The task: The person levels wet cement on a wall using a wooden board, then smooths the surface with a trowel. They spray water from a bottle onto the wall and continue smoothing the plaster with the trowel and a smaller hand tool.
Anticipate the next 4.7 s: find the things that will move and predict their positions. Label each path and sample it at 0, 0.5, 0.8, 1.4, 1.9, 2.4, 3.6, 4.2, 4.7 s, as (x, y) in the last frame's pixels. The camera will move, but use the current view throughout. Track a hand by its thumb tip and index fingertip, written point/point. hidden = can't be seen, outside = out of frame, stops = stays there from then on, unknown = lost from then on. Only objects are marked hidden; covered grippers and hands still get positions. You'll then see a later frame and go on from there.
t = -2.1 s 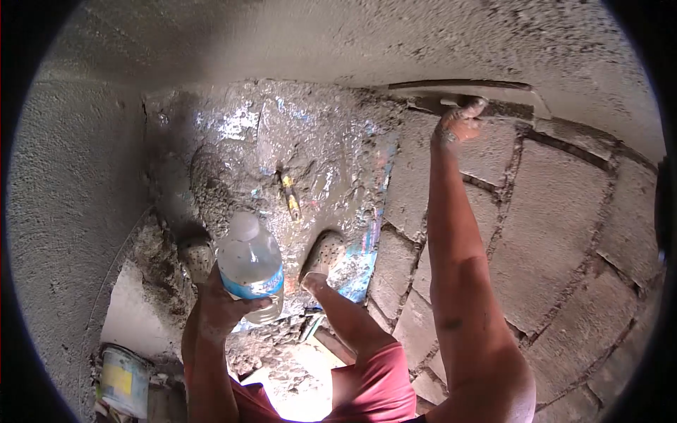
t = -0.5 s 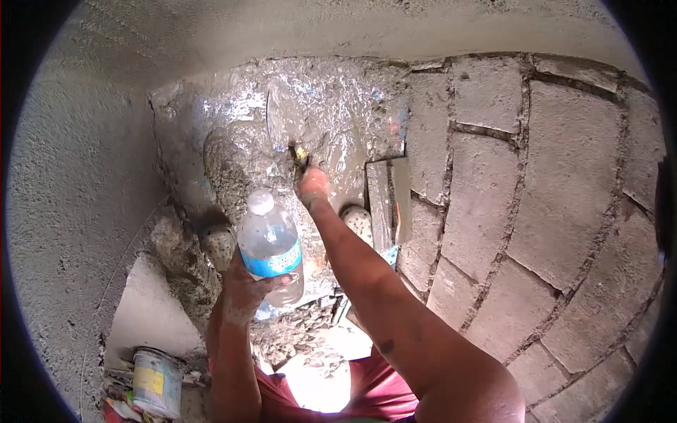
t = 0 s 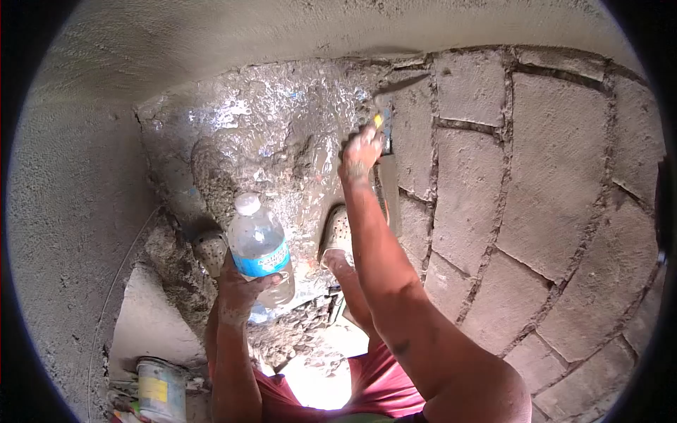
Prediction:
metal trowel with yellow handle: (389, 97) (377, 68) (364, 65) (351, 68) (343, 67) (338, 66) (388, 56) (311, 144) (312, 159)
right hand: (374, 122)/(361, 126) (361, 87)/(348, 90) (347, 82)/(336, 89) (346, 91)/(328, 97) (344, 86)/(325, 96) (340, 78)/(322, 86) (374, 78)/(359, 81) (330, 186)/(346, 176) (389, 221)/(393, 216)

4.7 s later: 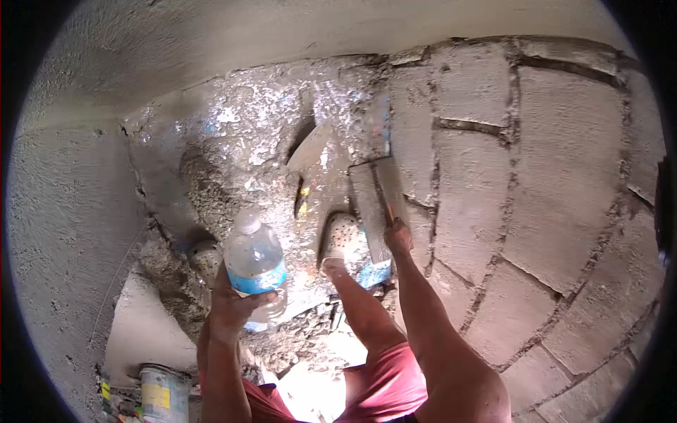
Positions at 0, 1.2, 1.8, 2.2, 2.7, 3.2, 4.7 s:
clear plastic water bottle with blue label: (255, 266) (239, 253) (260, 242) (234, 252) (251, 244) (259, 242) (254, 280)
long wooden float board: (379, 206) (441, 35) (599, 35) (491, 24) (403, 49) hidden (385, 220)
metal trowel with yellow handle: (308, 167) (308, 167) (308, 167) (308, 167) (308, 167) (308, 167) (328, 174)
left hand: (275, 297)/(248, 251) (258, 280)/(224, 244) (276, 272)/(249, 235) (254, 282)/(220, 243) (272, 273)/(240, 239) (279, 270)/(254, 228) (275, 305)/(244, 269)
right hand: (389, 228)/(393, 222) (429, 50)/(442, 42) (595, 33)/(586, 30) (478, 27)/(488, 23) (387, 63)/(402, 59) unknown

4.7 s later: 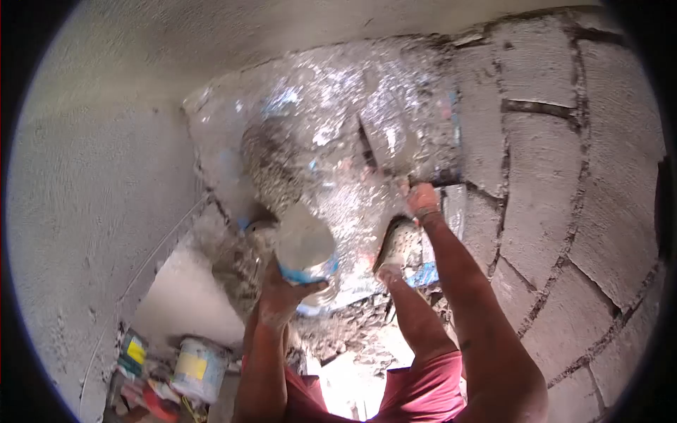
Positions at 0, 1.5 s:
clear plastic water bottle with blue label: (307, 258) (324, 248)
metal trowel with yellow handle: (395, 157) (470, 57)
left hand: (325, 287)/(298, 246) (342, 279)/(319, 237)
right hand: (402, 188)/(412, 192) (459, 76)/(439, 85)

